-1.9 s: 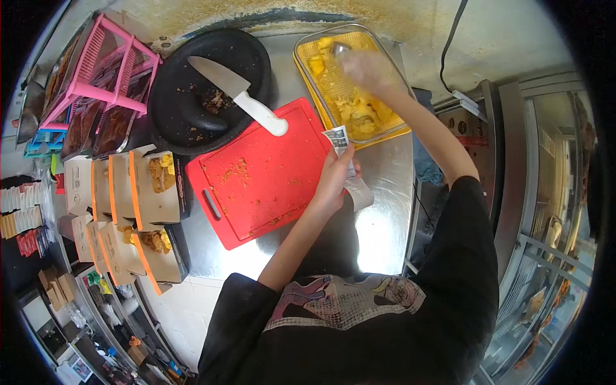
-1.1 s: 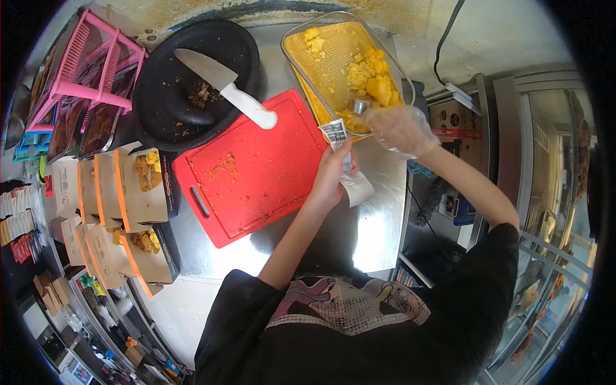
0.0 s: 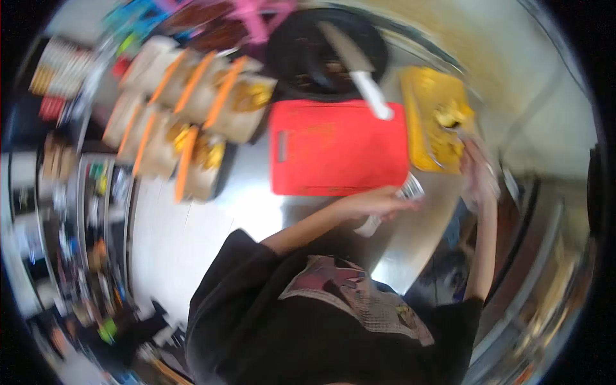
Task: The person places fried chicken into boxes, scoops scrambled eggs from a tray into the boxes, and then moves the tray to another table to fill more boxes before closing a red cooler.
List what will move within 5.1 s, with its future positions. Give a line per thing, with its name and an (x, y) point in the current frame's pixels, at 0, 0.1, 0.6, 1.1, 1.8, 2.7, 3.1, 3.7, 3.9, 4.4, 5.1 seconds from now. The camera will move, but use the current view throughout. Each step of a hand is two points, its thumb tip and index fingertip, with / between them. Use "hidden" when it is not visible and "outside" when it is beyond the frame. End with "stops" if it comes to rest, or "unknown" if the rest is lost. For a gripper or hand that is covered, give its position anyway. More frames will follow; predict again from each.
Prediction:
white paper receipt: (393, 202) (378, 207) (226, 212) (184, 204) (290, 197) (421, 174) (427, 176) (424, 176) (424, 179) (406, 182) (121, 158)
small metal scoop: (450, 121) (418, 100) (199, 85) (199, 70) (405, 90) (450, 116) (438, 120) (439, 149) (443, 146) (438, 107) (124, 107)
wire mesh basket of scrambled eggs: (440, 120) (440, 120) (440, 120) (440, 120) (440, 120) (441, 115) (446, 116) (446, 118) (447, 115) (443, 107) (443, 107)
left hand: (413, 203)/(417, 201) (387, 213)/(396, 208) (222, 225)/(236, 210) (179, 213)/(194, 201) (303, 198)/(324, 192) (431, 155)/(432, 161) (433, 156)/(439, 163) (429, 154)/(434, 160) (433, 158)/(439, 159) (425, 186)/(422, 193) (121, 157)/(124, 153)
right hand: (468, 141)/(460, 139) (442, 120)/(435, 118) (213, 75)/(218, 82) (216, 82)/(217, 76) (421, 113)/(424, 104) (458, 132)/(456, 130) (449, 139)/(448, 136) (445, 163)/(445, 162) (458, 158)/(452, 163) (458, 125)/(452, 125) (135, 106)/(138, 107)

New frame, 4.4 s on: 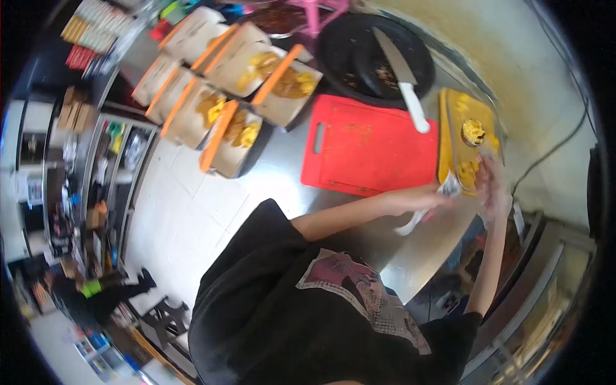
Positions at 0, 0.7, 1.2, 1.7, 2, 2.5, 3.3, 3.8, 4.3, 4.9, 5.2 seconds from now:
white paper receipt: (435, 197) (149, 117) (145, 118) (144, 134) (155, 151) (210, 184) (447, 200) (454, 191) (449, 183) (446, 183) (438, 184)
small metal scoop: (474, 135) (165, 65) (167, 78) (170, 70) (163, 70) (497, 127) (475, 116) (467, 114) (465, 162) (468, 167) (461, 159)
left hand: (452, 205)/(446, 211) (149, 116)/(152, 113) (140, 106)/(152, 109) (136, 119)/(150, 109) (144, 137)/(156, 131) (201, 168)/(213, 168) (460, 185)/(461, 195) (462, 173)/(462, 179) (456, 164)/(458, 167) (453, 163)/(456, 168) (447, 162)/(450, 169)
right hand: (488, 155)/(483, 154) (179, 65)/(181, 68) (179, 85)/(179, 82) (184, 79)/(180, 73) (173, 74)/(176, 73) (504, 166)/(496, 157) (476, 135)/(477, 134) (473, 135)/(471, 130) (475, 173)/(473, 171) (471, 185)/(470, 182) (465, 177)/(463, 178)

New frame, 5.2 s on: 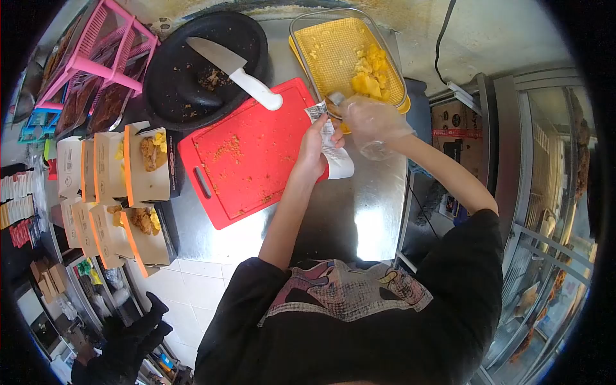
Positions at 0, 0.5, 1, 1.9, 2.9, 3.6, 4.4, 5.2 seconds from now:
white paper receipt: (330, 142) (319, 142) (316, 152) (95, 309) (78, 301) (236, 204) (49, 219) (311, 154)
small metal scoop: (337, 99) (335, 91) (374, 56) (77, 196) (78, 159) (384, 85) (366, 83) (372, 81)
left hand: (324, 114)/(332, 118) (315, 114)/(325, 117) (327, 128)/(333, 130) (92, 304)/(97, 294) (71, 295)/(73, 283) (242, 180)/(269, 161) (53, 225)/(38, 217) (313, 134)/(324, 131)
right hand: (354, 115)/(354, 115) (359, 94)/(352, 103) (399, 70)/(389, 76) (80, 191)/(84, 189) (83, 151)/(88, 160) (397, 96)/(400, 95) (376, 98)/(380, 97) (378, 95)/(381, 96)

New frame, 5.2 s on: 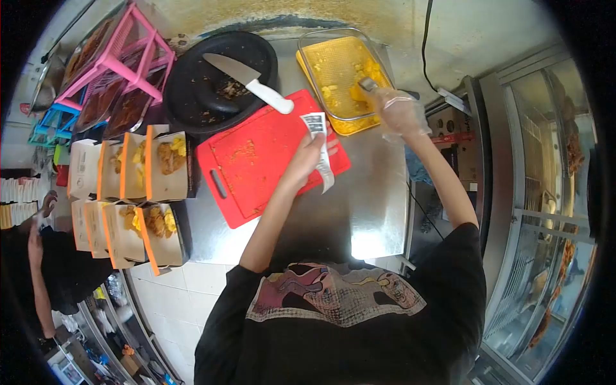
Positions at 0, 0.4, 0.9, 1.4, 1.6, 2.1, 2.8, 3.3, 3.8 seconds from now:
white paper receipt: (321, 149) (333, 131) (327, 132) (330, 134) (332, 134) (334, 138) (255, 221) (108, 287) (97, 289)
small metal scoop: (369, 86) (357, 91) (339, 107) (339, 78) (345, 100) (345, 110) (285, 69) (73, 189) (84, 163)
wire mesh basket of scrambled eggs: (346, 74) (348, 74) (354, 77) (355, 76) (355, 77) (360, 80) (361, 74) stops
left hand: (323, 130)/(331, 130) (330, 114)/(337, 116) (325, 114)/(332, 117) (325, 115)/(332, 115) (326, 116)/(331, 114) (331, 119)/(338, 116) (256, 216)/(276, 208) (106, 291)/(117, 289) (96, 291)/(101, 285)
right hand: (374, 96)/(377, 98) (363, 113)/(362, 112) (359, 107)/(353, 104) (356, 92)/(353, 88) (361, 112)/(363, 112) (360, 117)/(358, 113) (313, 79)/(309, 84) (78, 183)/(82, 187) (95, 164)/(90, 159)

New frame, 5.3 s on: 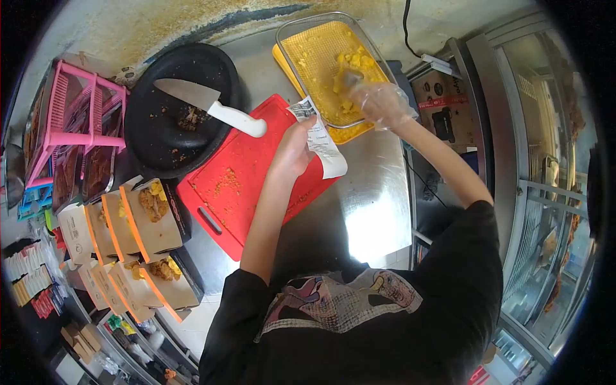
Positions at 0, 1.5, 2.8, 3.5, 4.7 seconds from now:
white paper receipt: (319, 138) (326, 151) (320, 155) (325, 154) (164, 361)
small metal scoop: (352, 80) (343, 117) (336, 110) (340, 120) (91, 281)
wire mesh basket of scrambled eggs: (335, 69) (347, 75) stops
left hand: (313, 116)/(322, 116) (322, 132)/(331, 128) (316, 135)/(322, 126) (318, 134)/(325, 128) (165, 366)/(175, 359)
right hand: (362, 100)/(359, 98) (367, 128)/(368, 125) (364, 114)/(359, 118) (369, 130)/(363, 125) (94, 281)/(97, 274)

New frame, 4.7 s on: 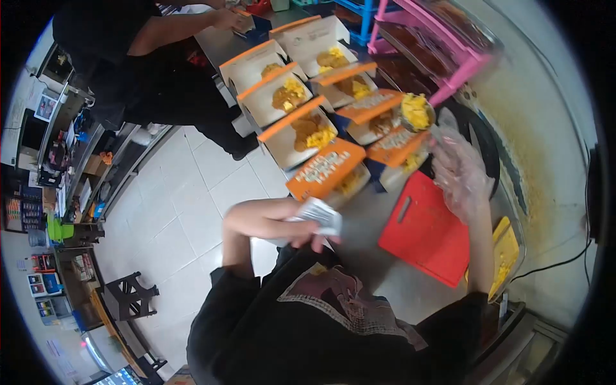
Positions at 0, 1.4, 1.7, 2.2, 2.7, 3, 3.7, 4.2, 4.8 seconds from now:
white paper receipt: (313, 219) (226, 97) (223, 98) (226, 79) (400, 190) (460, 272) (471, 279) (471, 274) (471, 269)
small metal scoop: (418, 115) (271, 60) (287, 33) (481, 148) (512, 262) (513, 302) (498, 277) (497, 284) (494, 290)
wire mesh basket of scrambled eggs: (507, 258) (507, 258) (507, 258) (507, 258) (507, 258) (507, 258) (507, 258) (500, 268) (500, 269)
left hand: (316, 226)/(329, 237) (228, 90)/(235, 97) (224, 93)/(235, 96) (232, 79)/(244, 76) (423, 221)/(434, 213) (468, 280)/(469, 281) (485, 271)/(480, 274) (486, 269)/(482, 271) (488, 264)/(484, 267)
right hand: (449, 139)/(441, 136) (290, 67)/(288, 61) (304, 40)/(298, 41) (480, 175)/(473, 172) (510, 328)/(517, 316) (502, 326)/(504, 318) (494, 286)/(494, 285) (491, 295)/(490, 297) (490, 297)/(490, 296)

